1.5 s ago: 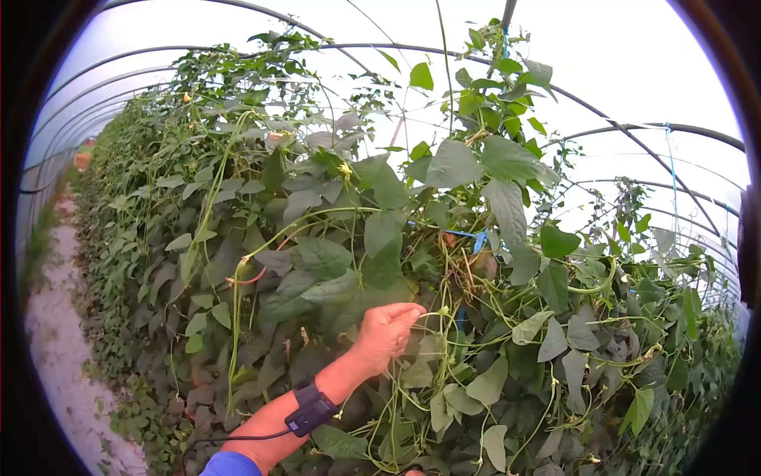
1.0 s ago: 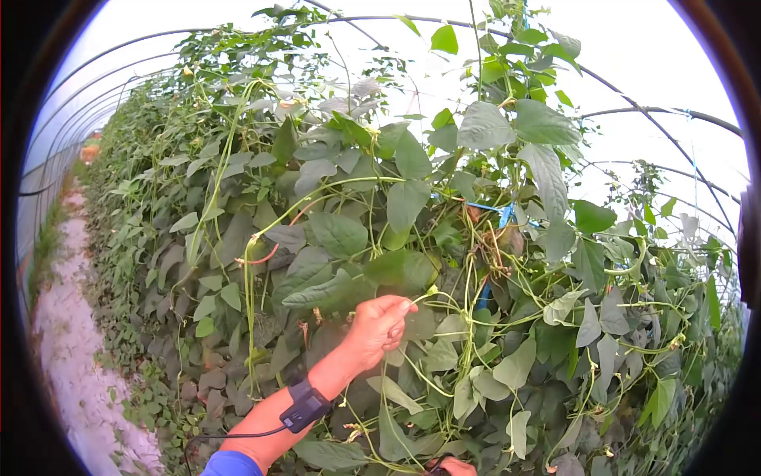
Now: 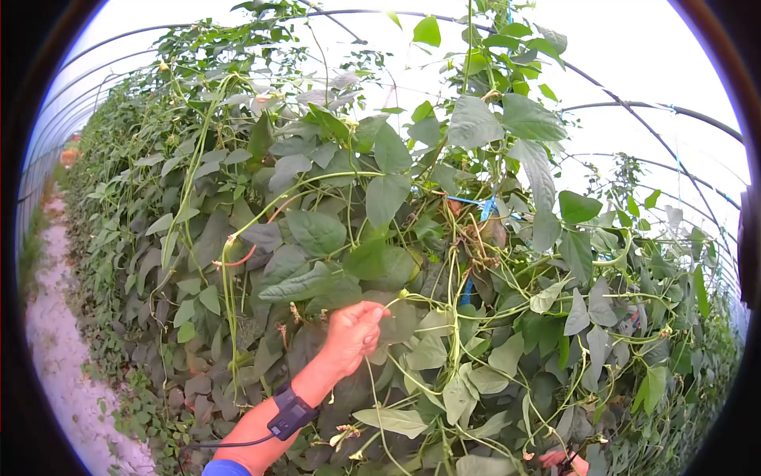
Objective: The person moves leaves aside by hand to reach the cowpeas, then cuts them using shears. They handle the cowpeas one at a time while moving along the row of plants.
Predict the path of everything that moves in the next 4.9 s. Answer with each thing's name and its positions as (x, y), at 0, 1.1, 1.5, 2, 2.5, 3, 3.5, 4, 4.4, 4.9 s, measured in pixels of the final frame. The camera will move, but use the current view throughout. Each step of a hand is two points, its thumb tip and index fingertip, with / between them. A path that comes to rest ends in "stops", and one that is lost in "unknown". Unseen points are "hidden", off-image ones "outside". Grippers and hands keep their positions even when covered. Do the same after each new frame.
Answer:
black shears: (566, 462) (436, 378) (471, 384) (528, 330) (520, 233) (556, 203) (511, 185) (508, 169) (485, 176) (493, 235)
leafy cowpea vine bunch: (499, 86) (499, 86) (499, 86) (499, 86) (499, 86) (502, 95) (504, 114) (505, 103) (504, 100) (509, 114)
thin cowpea stalk with bud: (403, 294) (420, 346) (434, 366) hidden hidden hidden hidden hidden hidden hidden
cowpea shoot with broad leaves: (473, 123) (473, 123) (473, 123) (473, 123) (473, 123) (416, 107) (348, 139) (363, 156) (377, 165) (413, 186)
left hand: (380, 311)/(387, 315) (394, 359)/(400, 360) (408, 389)/(414, 376) (441, 384)/(430, 353) (488, 317)/(498, 289) (446, 178)/(444, 160) (393, 205)/(382, 197) (394, 229)/(387, 218) (384, 240)/(382, 228) (393, 247)/(400, 232)
right hand: outside/(556, 456) (428, 378)/(414, 405) (464, 383)/(445, 407) (519, 325)/(493, 340) (508, 231)/(523, 226) (552, 186)/(548, 187) (502, 191)/(507, 189) (494, 161)/(498, 170) (470, 168)/(475, 166) (520, 216)/(510, 205)

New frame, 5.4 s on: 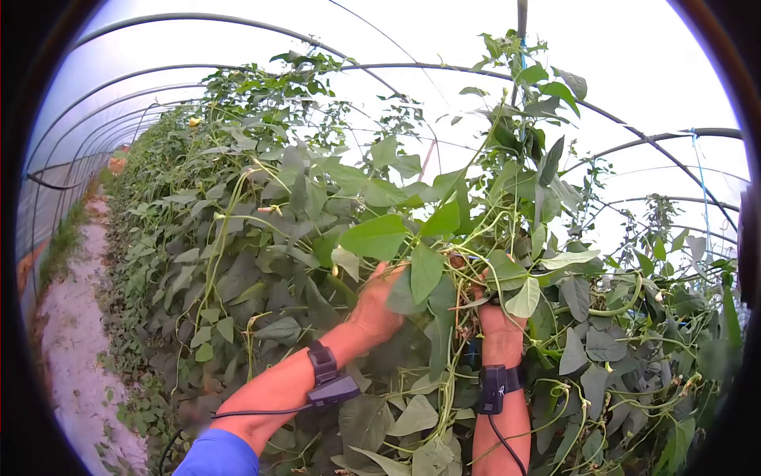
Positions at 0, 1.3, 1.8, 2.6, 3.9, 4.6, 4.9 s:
black shears: (491, 300) (502, 290) (504, 287) (502, 284) (499, 289) stops
leafy cowpea vine bunch: (517, 170) (530, 156) stops
cowpea shoot with broad leaves: (410, 250) (407, 231) (405, 235) (393, 230) (387, 226) (385, 226) (373, 230)
left hand: (407, 297)/(416, 277) (399, 238)/(424, 237) (415, 254)/(434, 249) (395, 241)/(420, 241) (398, 241)/(422, 239) (394, 265)/(411, 258) (345, 293)/(357, 303)
right hand: (527, 280)/(513, 262) (520, 263)/(510, 249) (521, 260)/(510, 245) (518, 263)/(507, 249) (515, 262)/(505, 248) (513, 265)/(504, 254) (508, 269)/(501, 258)

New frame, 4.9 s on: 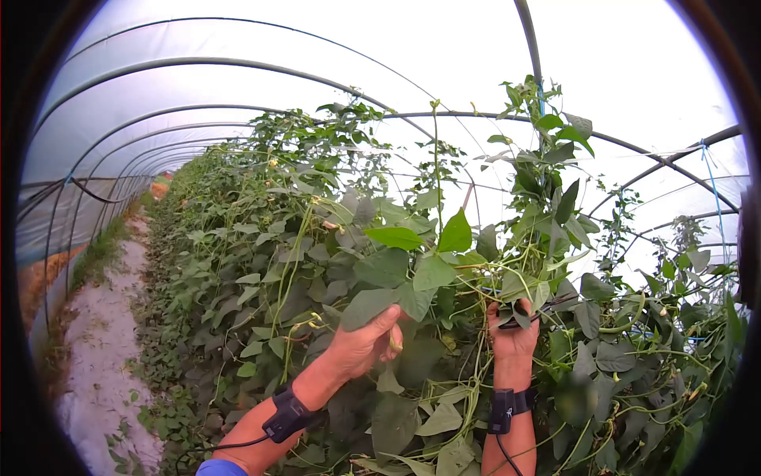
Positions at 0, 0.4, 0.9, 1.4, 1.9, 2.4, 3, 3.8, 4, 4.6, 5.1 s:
black shears: (521, 318) (535, 332) (424, 355) (420, 334) (412, 343) (507, 332) (526, 356) (555, 263) (567, 255) hidden hidden
leafy cowpea vine bunch: (545, 196) (537, 193) (534, 190) (534, 190) (534, 190) (534, 190) (539, 183) (541, 187) (545, 187) (537, 178) (541, 178)
cowpea shoot with broad leaves: (416, 264) (405, 275) (408, 284) (407, 281) (417, 243) (417, 243) (442, 210) (428, 218) (419, 221) (435, 219) (457, 227)
left hand: (393, 310)/(402, 319) (354, 332)/(370, 341) (358, 353)/(369, 358) (358, 354)/(368, 360) (347, 363)/(358, 368) (403, 418)/(405, 389) (508, 259)/(517, 239) (502, 253)/(498, 253) (497, 256)/(497, 259) (518, 302)/(517, 295) (565, 232)/(569, 222)
right hand: (527, 297)/(522, 288) (514, 318)/(520, 315) (407, 344)/(407, 365) (408, 322)/(401, 356) (396, 328)/(396, 360) (492, 307)/(487, 327) (508, 365)/(513, 379) (542, 269)/(550, 266) (550, 258)/(553, 259) (532, 249)/(536, 253) (550, 262)/(543, 257)

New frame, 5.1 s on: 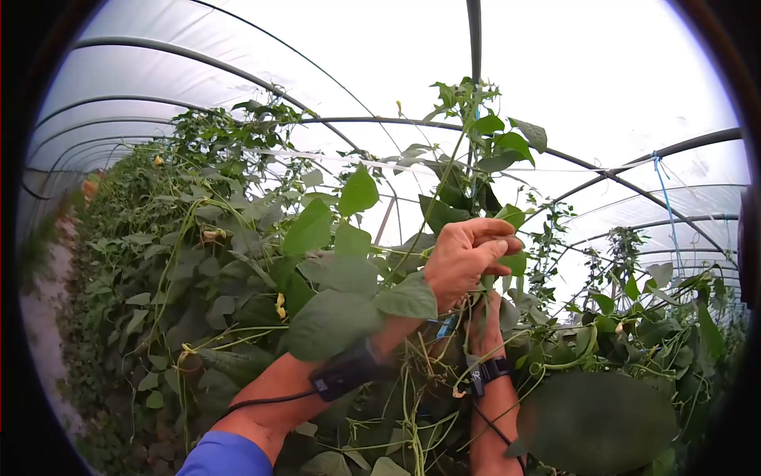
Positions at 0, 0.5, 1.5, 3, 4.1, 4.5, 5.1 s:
black shears: hidden (485, 289) (502, 302) (507, 310) (481, 229) (485, 235) (482, 291)
leafy cowpea vine bunch: (473, 181) (483, 181) (471, 183) (478, 170) (461, 157) (471, 160) (457, 196)
cowpea shoot with broad leaves: (339, 244) (325, 222) (316, 207) (319, 216) (285, 218) stops
left hand: (506, 248)/(511, 236) (465, 237)/(449, 219) (437, 221)/(438, 212) (468, 219)/(465, 226) (467, 249)/(461, 237) (469, 266)/(464, 256) (459, 311)/(457, 304)
right hand: (481, 282)/(472, 277) (467, 282)/(464, 272) (487, 292)/(489, 291) (483, 306)/(485, 297) (477, 218)/(474, 221) (481, 228)/(480, 232) (478, 275)/(477, 279)

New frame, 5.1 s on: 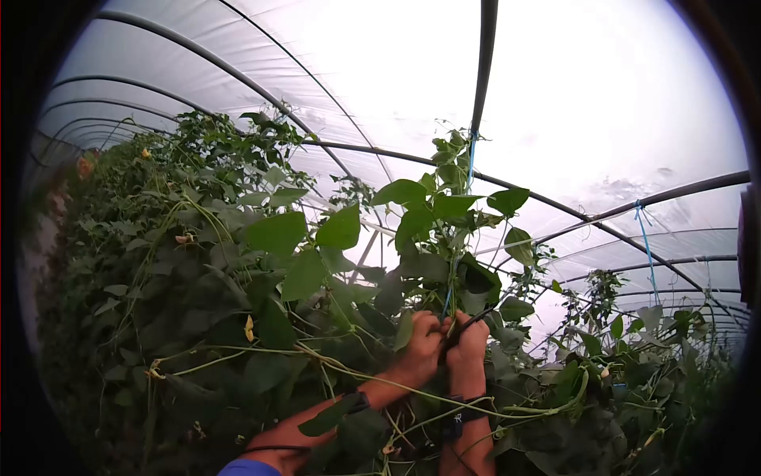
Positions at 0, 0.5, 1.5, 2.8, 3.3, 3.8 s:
black shears: (464, 325) (462, 314) (469, 317) (471, 331) (466, 350) (442, 359)
left hand: (442, 343)/(440, 336) (436, 347)/(437, 337) (434, 354)/(434, 346) (461, 306)/(456, 290) (439, 309)/(437, 320) (435, 306)/(431, 322)
right hand: (461, 310)/(460, 314) (458, 309)/(453, 307) (463, 306)/(455, 312) (459, 319)/(460, 315) (437, 350)/(443, 332) (423, 351)/(431, 337)

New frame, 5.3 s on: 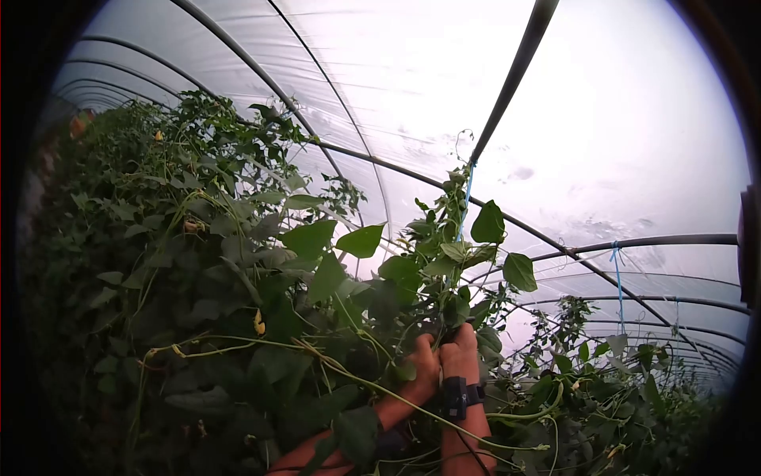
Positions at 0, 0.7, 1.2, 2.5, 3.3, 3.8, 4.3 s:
leafy cowpea vine bunch: (452, 257) (455, 267) (455, 261) (460, 248) (429, 226) (416, 235) (406, 259)
left hand: (442, 349)/(428, 335) (438, 368)/(440, 359) (453, 271)/(445, 269) (463, 259)/(469, 252) (444, 239)/(445, 234) (434, 239)/(437, 237) (419, 267)/(425, 275)
right hand: (449, 341)/(447, 326) (444, 345)/(441, 336) (441, 374)/(449, 366) (434, 387)/(434, 379) (439, 388)/(441, 378) (438, 384)/(440, 370) (444, 362)/(436, 352)

